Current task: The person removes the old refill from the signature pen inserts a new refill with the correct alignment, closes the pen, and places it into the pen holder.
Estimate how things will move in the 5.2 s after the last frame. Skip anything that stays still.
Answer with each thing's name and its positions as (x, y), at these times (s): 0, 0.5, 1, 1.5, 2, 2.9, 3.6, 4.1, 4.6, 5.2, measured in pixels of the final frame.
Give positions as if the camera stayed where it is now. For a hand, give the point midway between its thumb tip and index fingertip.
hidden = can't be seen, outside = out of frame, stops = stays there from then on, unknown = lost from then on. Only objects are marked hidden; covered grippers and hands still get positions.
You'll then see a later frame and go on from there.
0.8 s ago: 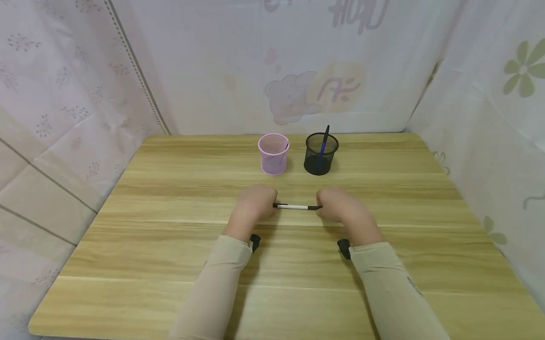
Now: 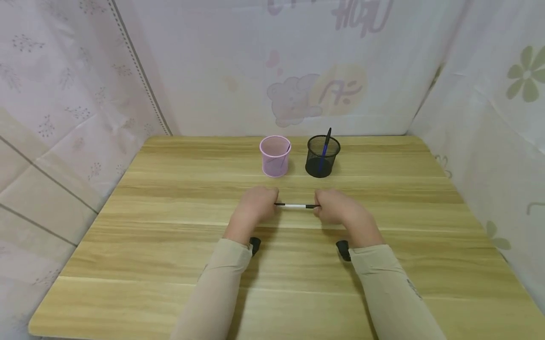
white pen barrel with black clip: (291, 205) (295, 189) (295, 158) (296, 153) (295, 157) (292, 151) (296, 154) stops
black pen grip and tip section: (313, 206) (320, 191) (327, 160) (334, 158) (336, 157) (331, 151) (339, 156) stops
left hand: (283, 206) (292, 189) (295, 158) (297, 149) (293, 155) (288, 150) (293, 151) stops
right hand: (327, 210) (331, 195) (343, 168) (352, 164) (354, 161) (341, 154) (365, 161) (357, 161) (355, 163) (353, 163)

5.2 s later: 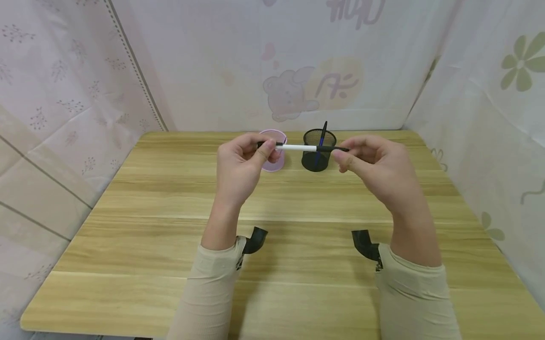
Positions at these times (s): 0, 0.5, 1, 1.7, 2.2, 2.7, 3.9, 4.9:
black pen grip and tip section: (331, 148) (334, 151) (335, 152) (336, 153) (337, 155) (336, 156) (335, 157) (342, 146)
right hand: (348, 154) (363, 148) (359, 153) (359, 152) (356, 153) (352, 156) (352, 157) (358, 147)

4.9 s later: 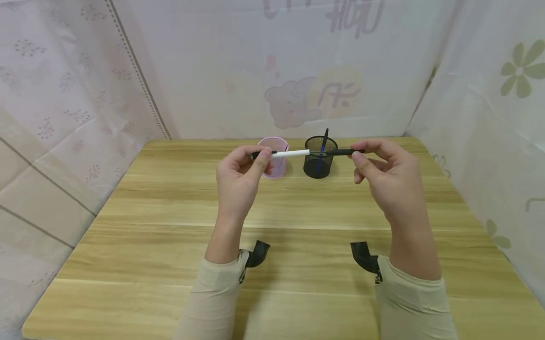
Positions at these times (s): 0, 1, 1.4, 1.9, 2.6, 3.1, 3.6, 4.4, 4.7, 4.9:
white pen barrel with black clip: (282, 154) (269, 153) (270, 152) (271, 151) (266, 151) (267, 152) (268, 151) (266, 152) stops
black pen grip and tip section: (342, 152) (347, 148) (374, 131) (349, 147) (341, 187) (344, 204) (346, 209) (347, 215) stops
thin black pen refill: (322, 152) (320, 147) (363, 114) (334, 136) (326, 185) (328, 205) (331, 210) (332, 216) stops
left hand: (279, 154) (265, 151) stops
right hand: (358, 153) (363, 149) (388, 139) (364, 152) (356, 189) (360, 204) (363, 209) stops

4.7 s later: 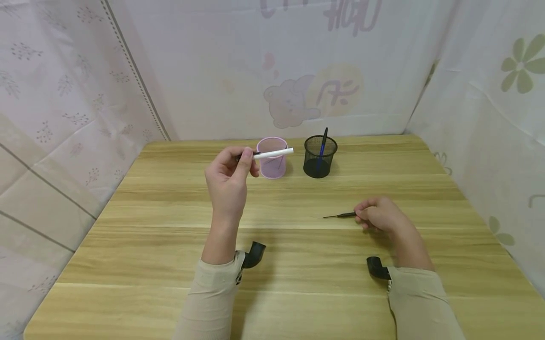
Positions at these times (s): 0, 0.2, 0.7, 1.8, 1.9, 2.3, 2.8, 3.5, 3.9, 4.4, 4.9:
white pen barrel with black clip: (265, 155) (265, 156) (269, 160) (272, 168) (271, 167) (271, 165) (272, 164) (287, 166) (282, 173) (271, 192) (266, 201)
black pen grip and tip section: (347, 215) (347, 214) (346, 213) (333, 214) (335, 214) (340, 213) (346, 213) stops
left hand: (263, 153) (263, 153) (267, 158) (271, 165) (271, 165) (270, 162) (271, 160) (286, 163) (285, 173) (275, 189) (269, 197)
right hand: (365, 213) (364, 212) (359, 194) (339, 212) (341, 210) (348, 203) (361, 203) (361, 209) (361, 209) (361, 212) (358, 215)

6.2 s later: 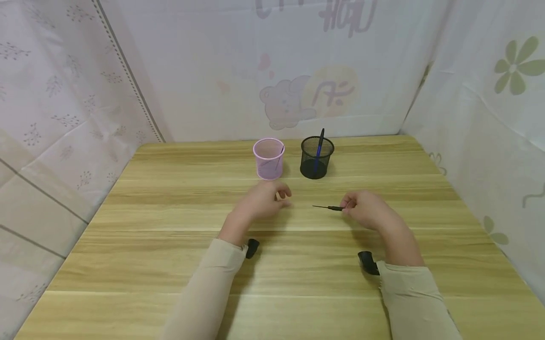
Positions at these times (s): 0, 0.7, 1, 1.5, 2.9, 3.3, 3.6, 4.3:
thin black pen refill: (322, 207) (314, 204) (316, 203) (309, 199) (305, 180) stops
left hand: (298, 200) (312, 206) (308, 204) (300, 200) (295, 182) (293, 170) (289, 152) (290, 156)

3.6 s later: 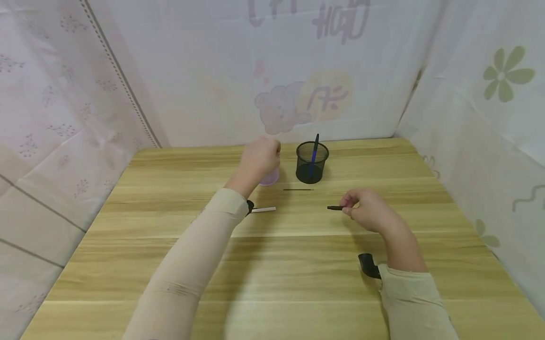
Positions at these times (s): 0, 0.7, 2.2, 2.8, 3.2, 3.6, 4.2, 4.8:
black pen grip and tip section: (336, 208) (340, 209) (331, 179) (322, 184) (318, 187) (317, 190) (317, 188) (323, 186)
thin black pen refill: (277, 157) (280, 156) (307, 177) (304, 184) (303, 186) (298, 190) (298, 189) (302, 186)
left hand: (284, 157) (285, 161) (305, 179) (309, 187) (312, 186) (318, 177) (310, 168) (275, 188)
right hand: (351, 209) (354, 211) (342, 180) (338, 185) (333, 188) (330, 190) (332, 189) (338, 187)

